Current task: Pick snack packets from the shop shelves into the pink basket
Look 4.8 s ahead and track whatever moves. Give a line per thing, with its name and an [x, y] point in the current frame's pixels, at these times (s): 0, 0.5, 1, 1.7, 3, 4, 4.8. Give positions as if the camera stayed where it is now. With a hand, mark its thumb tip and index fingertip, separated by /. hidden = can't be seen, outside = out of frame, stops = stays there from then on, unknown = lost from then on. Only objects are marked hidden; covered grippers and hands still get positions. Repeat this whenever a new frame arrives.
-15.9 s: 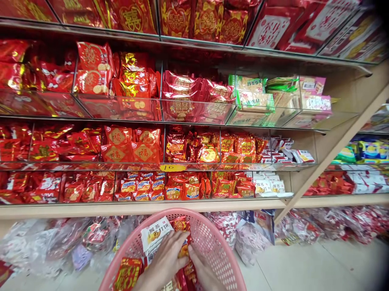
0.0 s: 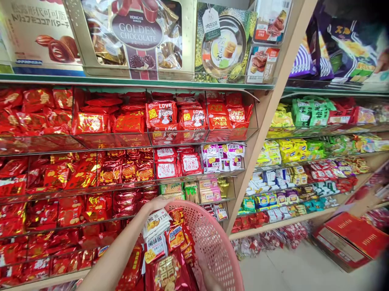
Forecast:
pink plastic basket: [185, 252] [185, 246] [184, 240] [185, 237] [182, 240] [184, 246] [186, 248]
red snack packet with white label: [190, 162] [190, 162] [190, 162] [190, 162] [185, 163] [186, 178] [208, 252]

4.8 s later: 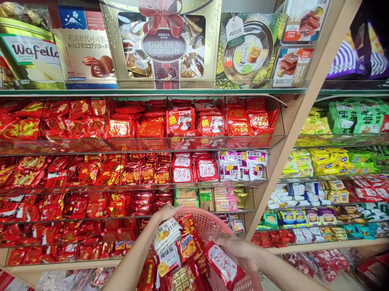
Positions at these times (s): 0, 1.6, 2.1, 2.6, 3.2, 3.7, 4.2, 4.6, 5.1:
pink plastic basket: [199, 255] [202, 248] [199, 250] [197, 251] [196, 257] [191, 247] stops
red snack packet with white label: [224, 264] hidden hidden [234, 260] [213, 205] [186, 160] [183, 159] [183, 158] [180, 158]

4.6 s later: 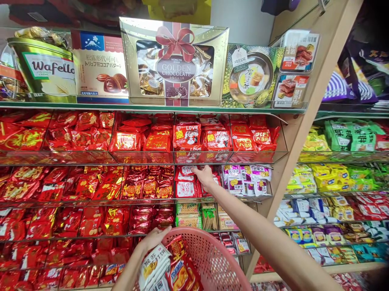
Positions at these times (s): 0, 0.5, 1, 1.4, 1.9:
right hand: [192, 168]/[198, 168] [186, 172]/[188, 167] [183, 178]/[186, 168] [184, 175]/[185, 166] [205, 182]/[202, 173]

